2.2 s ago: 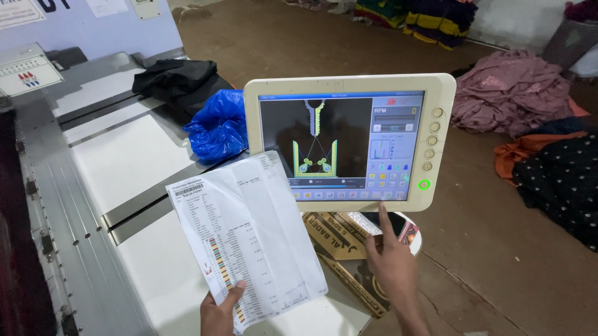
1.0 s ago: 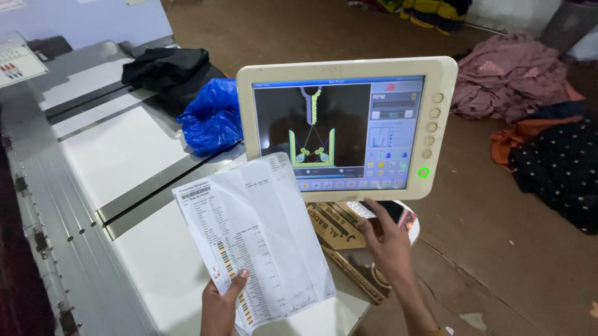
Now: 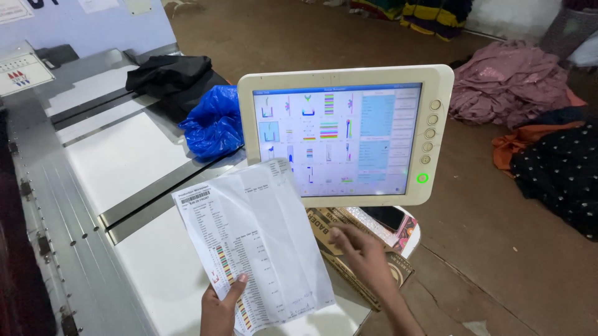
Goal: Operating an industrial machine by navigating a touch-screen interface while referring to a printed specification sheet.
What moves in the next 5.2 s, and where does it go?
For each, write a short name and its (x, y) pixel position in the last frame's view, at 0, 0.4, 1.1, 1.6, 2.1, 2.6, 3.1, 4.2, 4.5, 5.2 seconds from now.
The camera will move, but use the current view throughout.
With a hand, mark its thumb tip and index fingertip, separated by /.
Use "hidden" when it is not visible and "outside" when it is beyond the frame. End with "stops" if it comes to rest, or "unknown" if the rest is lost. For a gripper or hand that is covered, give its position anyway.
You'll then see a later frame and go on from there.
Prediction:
printed specification sheet: (254, 244) (254, 247) (215, 246) (213, 247) (214, 247) (223, 247) (228, 247) stops
left hand: (245, 276)/(240, 270) (244, 280)/(239, 275) (216, 285)/(210, 283) (214, 285)/(210, 282) (214, 286)/(208, 283) (222, 286)/(216, 283) (224, 286)/(220, 278) stops
right hand: (334, 233)/(328, 227) (308, 249)/(304, 247) (306, 230)/(308, 199) (291, 231)/(287, 193) (293, 228)/(295, 195) (320, 236)/(320, 199) (310, 229)/(310, 193) (307, 229)/(307, 193) stops

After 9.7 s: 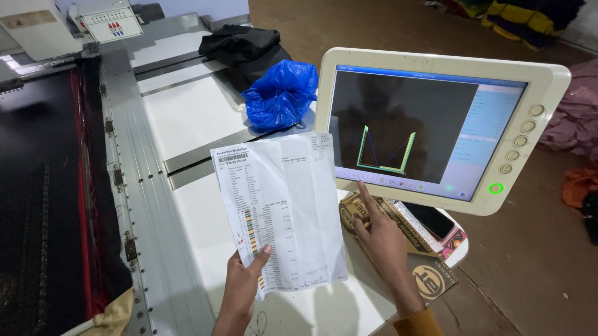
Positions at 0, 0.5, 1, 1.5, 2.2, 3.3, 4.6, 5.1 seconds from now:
printed specification sheet: (279, 214) (281, 214) (282, 214) (280, 211) (285, 198) (282, 203) stops
left hand: (270, 246)/(269, 235) (270, 246)/(264, 238) (270, 247)/(266, 239) (270, 245)/(268, 237) (278, 233)/(273, 224) (275, 235)/(273, 227) stops
right hand: (357, 220)/(363, 181) (358, 218)/(363, 182) (357, 217)/(363, 181) (368, 220)/(375, 183) (370, 217)/(377, 184) (359, 220)/(367, 183) stops

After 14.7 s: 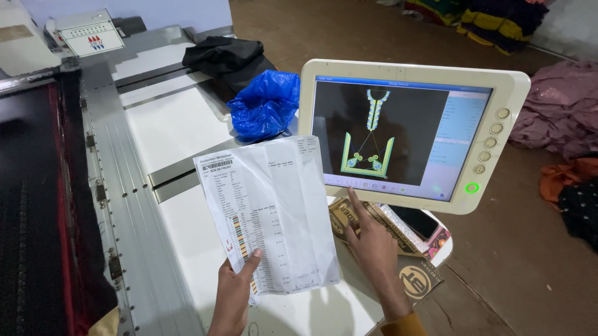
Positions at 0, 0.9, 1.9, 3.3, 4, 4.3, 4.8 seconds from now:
printed specification sheet: (266, 217) (268, 217) (276, 217) (267, 219) (255, 223) (250, 220) (250, 222)
left hand: (259, 251)/(258, 242) (261, 251)/(258, 242) (270, 248)/(267, 242) (263, 250)/(257, 244) (249, 256)/(244, 253) (245, 251)/(239, 252) (244, 254)/(240, 253)
right hand: (349, 226)/(353, 188) (355, 225)/(361, 189) (440, 219)/(448, 197) (394, 224)/(406, 200) (379, 204)/(392, 174) (367, 212)/(378, 188) (356, 220)/(364, 197)

